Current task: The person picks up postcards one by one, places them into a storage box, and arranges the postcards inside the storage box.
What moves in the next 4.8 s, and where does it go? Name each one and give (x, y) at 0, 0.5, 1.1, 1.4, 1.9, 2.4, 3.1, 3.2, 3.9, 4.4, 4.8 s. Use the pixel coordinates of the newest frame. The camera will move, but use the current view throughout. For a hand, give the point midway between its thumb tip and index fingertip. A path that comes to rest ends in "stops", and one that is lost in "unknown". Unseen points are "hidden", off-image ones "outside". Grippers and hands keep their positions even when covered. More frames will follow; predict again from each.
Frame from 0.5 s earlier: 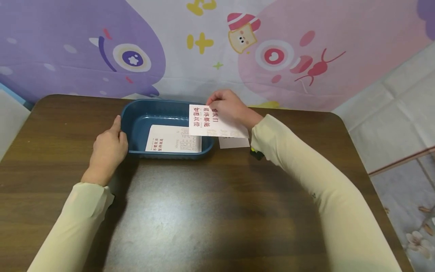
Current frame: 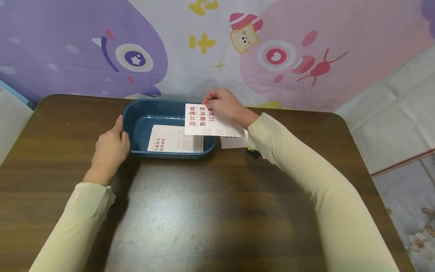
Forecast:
white postcard with red Chinese text: (213, 121) (207, 120) (200, 120) (197, 119) (190, 121) (185, 122) (177, 125) (177, 125) (172, 127) (173, 131) (173, 134)
right hand: (203, 106) (198, 106) (191, 106) (188, 105) (181, 106) (175, 108) (169, 109) (168, 109) (164, 112) (164, 116) (165, 119)

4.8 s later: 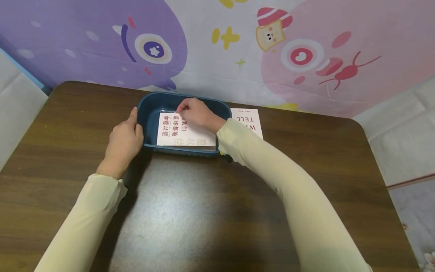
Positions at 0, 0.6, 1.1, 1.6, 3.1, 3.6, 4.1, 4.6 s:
right hand: (179, 114) (180, 117) (181, 119) (181, 120) (188, 121) (191, 114) (203, 108) (217, 104)

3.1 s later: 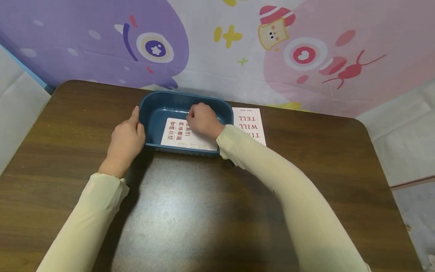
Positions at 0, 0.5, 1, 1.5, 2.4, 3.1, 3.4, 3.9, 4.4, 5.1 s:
right hand: (190, 120) (193, 113) (204, 108) (219, 103) (238, 106) (253, 114) (257, 119) (256, 125) stops

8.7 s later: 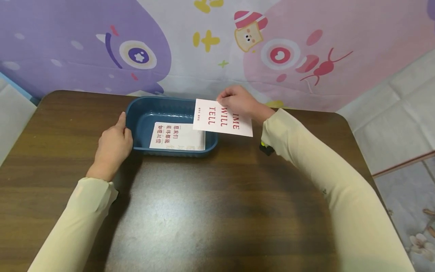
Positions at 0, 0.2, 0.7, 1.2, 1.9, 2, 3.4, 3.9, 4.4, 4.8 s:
white TIME WILL TELL postcard: (223, 117) (220, 118) (214, 118) (208, 118) (199, 121) (198, 121) (183, 126) (180, 131) (178, 136) (178, 137)
right hand: (216, 103) (213, 103) (208, 103) (202, 104) (193, 105) (192, 105) (179, 111) (175, 115) (175, 120) (175, 123)

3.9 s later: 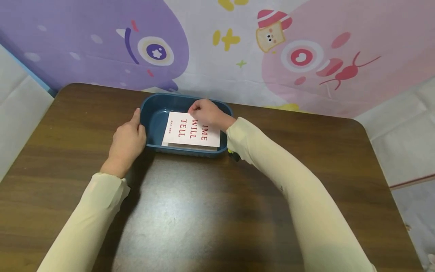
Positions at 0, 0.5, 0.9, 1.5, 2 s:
right hand: (189, 114) (188, 118) (188, 122) stops

